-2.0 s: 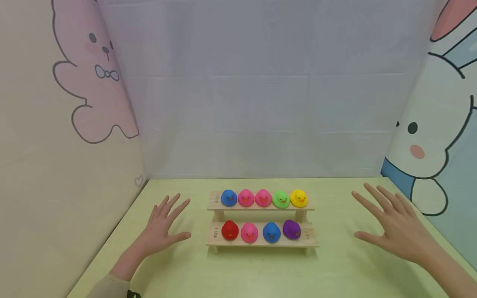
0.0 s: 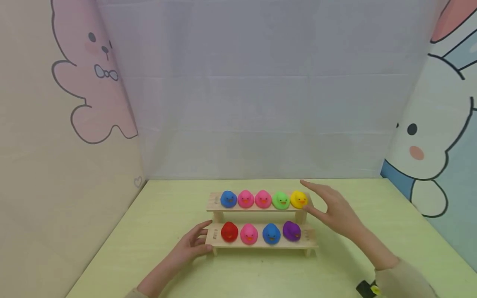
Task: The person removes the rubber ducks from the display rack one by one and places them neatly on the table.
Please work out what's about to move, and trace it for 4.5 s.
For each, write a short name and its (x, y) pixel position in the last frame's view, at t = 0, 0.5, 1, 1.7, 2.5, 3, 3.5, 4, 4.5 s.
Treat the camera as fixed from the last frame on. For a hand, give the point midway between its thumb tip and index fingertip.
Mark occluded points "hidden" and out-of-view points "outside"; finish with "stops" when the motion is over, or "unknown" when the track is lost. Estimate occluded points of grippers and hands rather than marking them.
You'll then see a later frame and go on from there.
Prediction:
yellow rubber duck: (299, 199) (299, 199) (305, 193) (320, 189) (320, 204) stops
right hand: (302, 196) (300, 198) (308, 192) (322, 188) (321, 201) stops

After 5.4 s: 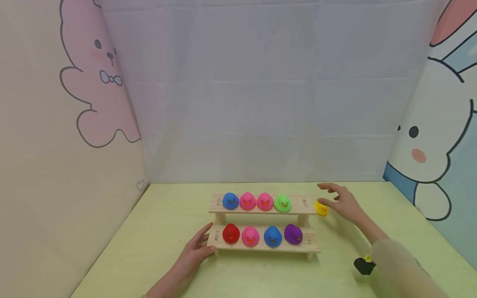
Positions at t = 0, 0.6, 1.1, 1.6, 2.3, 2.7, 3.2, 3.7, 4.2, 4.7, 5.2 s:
green rubber duck: (282, 203) (282, 203) (282, 203) (282, 203) (285, 201) (291, 197) (305, 187) (320, 184) (333, 186) (339, 192) (341, 200)
right hand: (317, 193) (304, 187) (287, 195) (282, 202) (285, 200) (292, 195) (305, 188) (322, 184) (334, 187) (339, 192) (341, 199)

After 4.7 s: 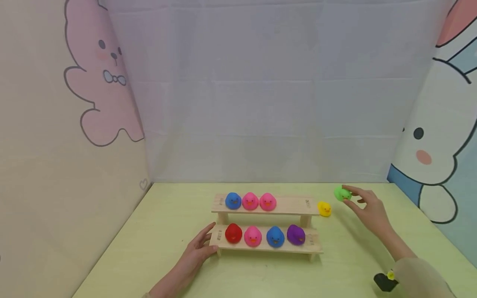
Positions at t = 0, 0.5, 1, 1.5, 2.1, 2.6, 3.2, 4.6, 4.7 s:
green rubber duck: (342, 193) (345, 200) (344, 208) stops
right hand: (342, 193) (345, 200) (344, 208) (346, 208) (346, 208) (346, 208) (346, 205) (297, 181) (291, 183)

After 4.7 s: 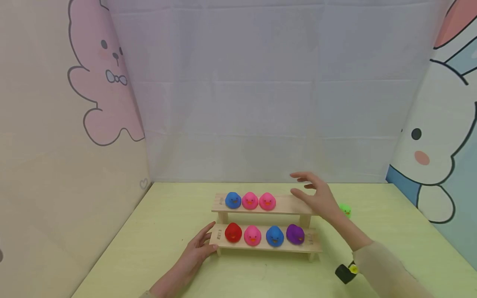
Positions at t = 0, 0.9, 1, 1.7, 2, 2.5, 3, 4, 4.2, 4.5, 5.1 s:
pink rubber duck: (268, 201) (268, 201) (268, 201) (267, 200) (270, 195) (277, 189) (292, 185) (346, 183) (352, 187) (360, 194) (363, 209)
right hand: (291, 183) (265, 197) (265, 198) (264, 197) (267, 193) (275, 189) (292, 186) (347, 183) (353, 187) (362, 194) (363, 207)

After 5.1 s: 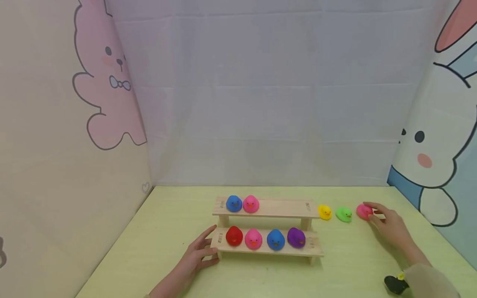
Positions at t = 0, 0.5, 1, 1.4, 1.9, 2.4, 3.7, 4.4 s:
right hand: (365, 210) (365, 211) (365, 211) (366, 212) (366, 212) (366, 212) (350, 189) (310, 173)

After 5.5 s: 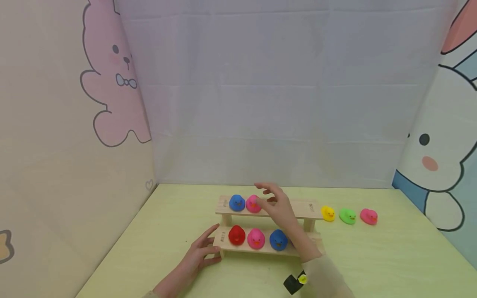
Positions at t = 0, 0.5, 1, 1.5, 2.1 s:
right hand: (254, 192) (249, 202) stops

